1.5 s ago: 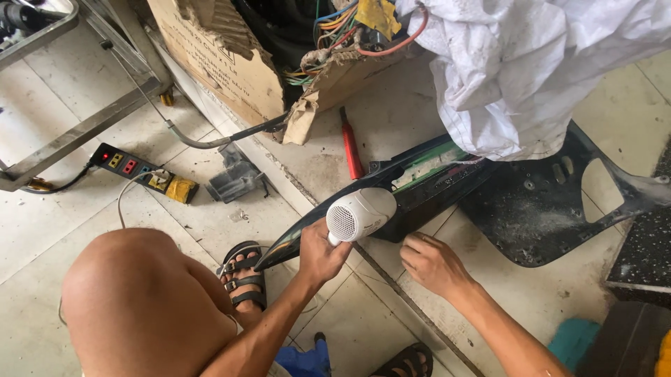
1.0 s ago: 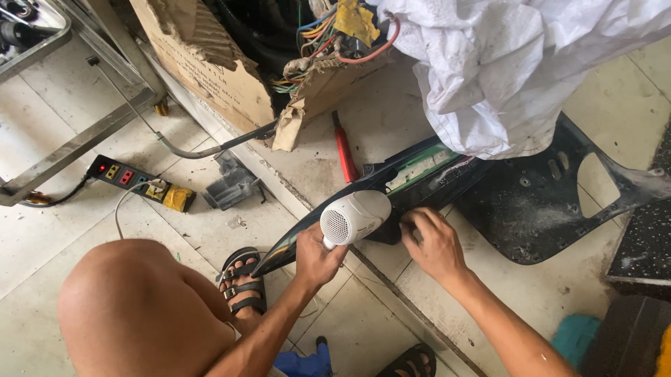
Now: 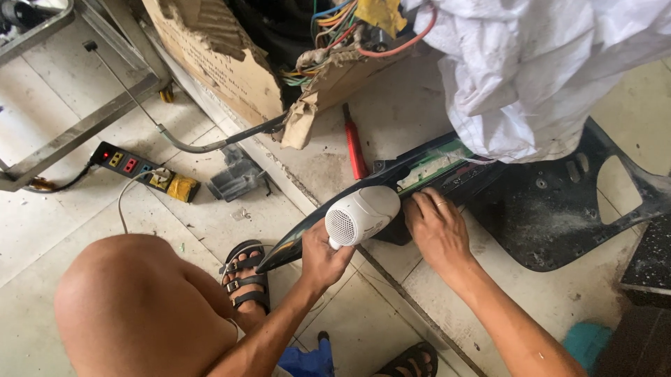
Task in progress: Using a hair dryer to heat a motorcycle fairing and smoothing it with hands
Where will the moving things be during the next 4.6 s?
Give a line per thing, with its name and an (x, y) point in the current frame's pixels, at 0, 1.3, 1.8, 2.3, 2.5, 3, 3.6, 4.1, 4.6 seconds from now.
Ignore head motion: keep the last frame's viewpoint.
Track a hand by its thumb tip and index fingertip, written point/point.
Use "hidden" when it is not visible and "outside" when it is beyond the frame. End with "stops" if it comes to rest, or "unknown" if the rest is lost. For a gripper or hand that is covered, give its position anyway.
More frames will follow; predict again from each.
white hair dryer: (361, 215) (365, 207) (372, 209) (375, 205) stops
left hand: (358, 235)/(351, 240) (369, 232)/(358, 230) (374, 233)/(364, 231) (380, 229)/(368, 229) (380, 230)/(369, 231) stops
right hand: (412, 212)/(410, 208) (419, 217)/(420, 209) (418, 214)/(417, 211) (427, 209)/(426, 211) (421, 214)/(427, 211) (424, 217)/(427, 211) (425, 219)/(426, 217) stops

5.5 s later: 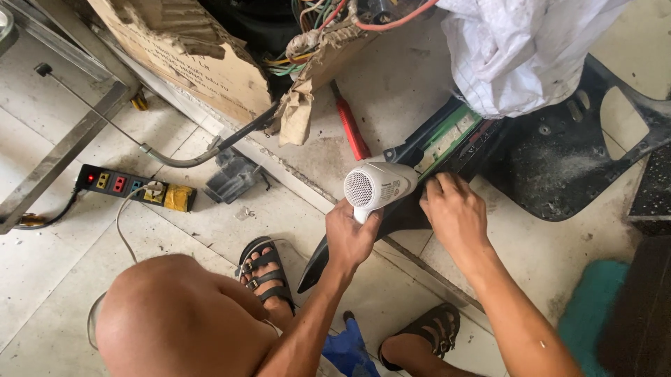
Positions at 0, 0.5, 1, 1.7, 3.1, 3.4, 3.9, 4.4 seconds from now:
right hand: (431, 192)/(434, 191) (430, 196)/(438, 191) (440, 194)/(444, 183) (428, 194)/(429, 189) (444, 188)/(439, 184) (430, 196)/(445, 161) (427, 199)/(441, 151) (421, 199)/(432, 165)

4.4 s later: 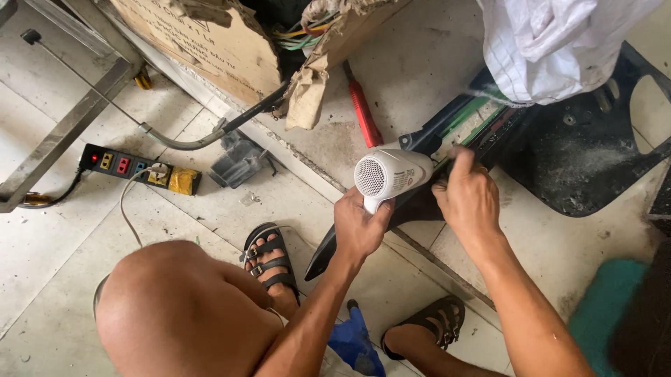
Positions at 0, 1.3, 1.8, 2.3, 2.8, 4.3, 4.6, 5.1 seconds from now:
white hair dryer: (390, 174) (391, 174) (392, 176) (393, 177) (390, 177) (395, 174) (391, 170) (443, 197)
left hand: (395, 202)/(383, 209) (394, 203)/(385, 205) (397, 205)/(384, 209) (399, 206)/(386, 211) (398, 203)/(386, 208) (403, 200)/(390, 205) (396, 197)/(382, 203) (461, 252)/(444, 226)
right hand: (442, 188)/(456, 152) (447, 187)/(452, 181) (449, 186)/(457, 179) (449, 188)/(450, 180) (442, 193)/(449, 185) (449, 181)/(454, 173) (437, 180)/(448, 170) (401, 233)/(398, 226)

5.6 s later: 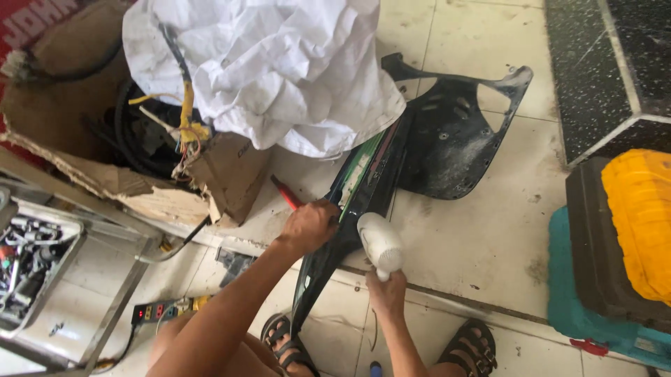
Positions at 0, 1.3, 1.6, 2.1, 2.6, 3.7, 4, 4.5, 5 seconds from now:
white hair dryer: (380, 242) (381, 229) (382, 229) (384, 230) (385, 229) (396, 229) stops
left hand: (329, 227)/(335, 214) (352, 193)/(351, 193) (346, 189)/(350, 188) (342, 201)/(345, 203) (347, 192)/(346, 193) (351, 205)/(350, 206) (353, 200)/(351, 199) (344, 200)/(348, 201) (350, 204)/(353, 204)
right hand: (371, 275)/(370, 266) (350, 254)/(357, 247) (352, 253)/(355, 244) (366, 245)/(361, 244) (362, 241)/(362, 236) (368, 240)/(368, 235) (369, 237)/(368, 225) (371, 244)/(376, 227) (369, 242)/(372, 229)

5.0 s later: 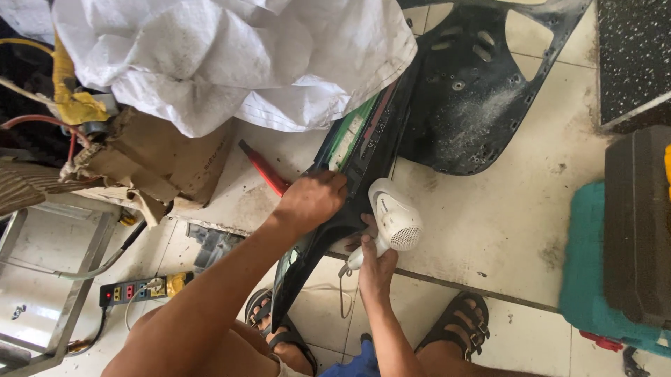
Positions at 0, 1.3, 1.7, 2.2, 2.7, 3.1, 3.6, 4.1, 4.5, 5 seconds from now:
left hand: (336, 190)/(340, 190) (335, 191)/(339, 194) (349, 189)/(351, 180) (327, 192)/(351, 172) (339, 193)/(345, 191) (348, 189)/(348, 187) (335, 181)/(359, 170) (349, 183)/(348, 192) (353, 182)/(353, 185) (347, 186)/(363, 173)
right hand: (367, 235)/(367, 217) (374, 235)/(372, 214) (372, 233)/(370, 212) (370, 238)/(378, 215) (369, 241)/(376, 216) (369, 234)/(375, 213) (373, 237)/(385, 210) (376, 230)/(374, 210) (374, 228)/(368, 222) (379, 240)/(380, 240)

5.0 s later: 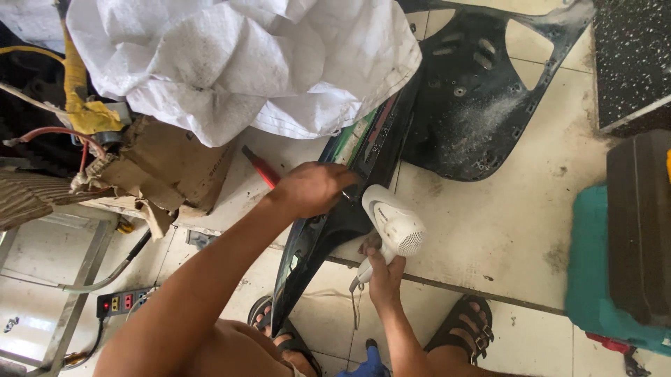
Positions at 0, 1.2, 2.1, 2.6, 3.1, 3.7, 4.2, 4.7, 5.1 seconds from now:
white hair dryer: (393, 221) (389, 217) (393, 215) (393, 216) (398, 218) (404, 219) (433, 187) (427, 189) (427, 189)
left hand: (336, 195)/(352, 181) (307, 171)/(309, 161) (303, 178)/(307, 157) (306, 149)/(300, 150) (305, 159)/(304, 151) (331, 213)/(333, 164) (333, 224)/(330, 172) stops
right hand: (370, 249)/(370, 248) (370, 251)/(373, 231) (374, 250)/(376, 231) (375, 252)/(377, 232) (379, 255)/(384, 227) (389, 254)/(393, 232) (416, 220)/(430, 203) (363, 209)/(360, 202) (365, 203)/(359, 201)

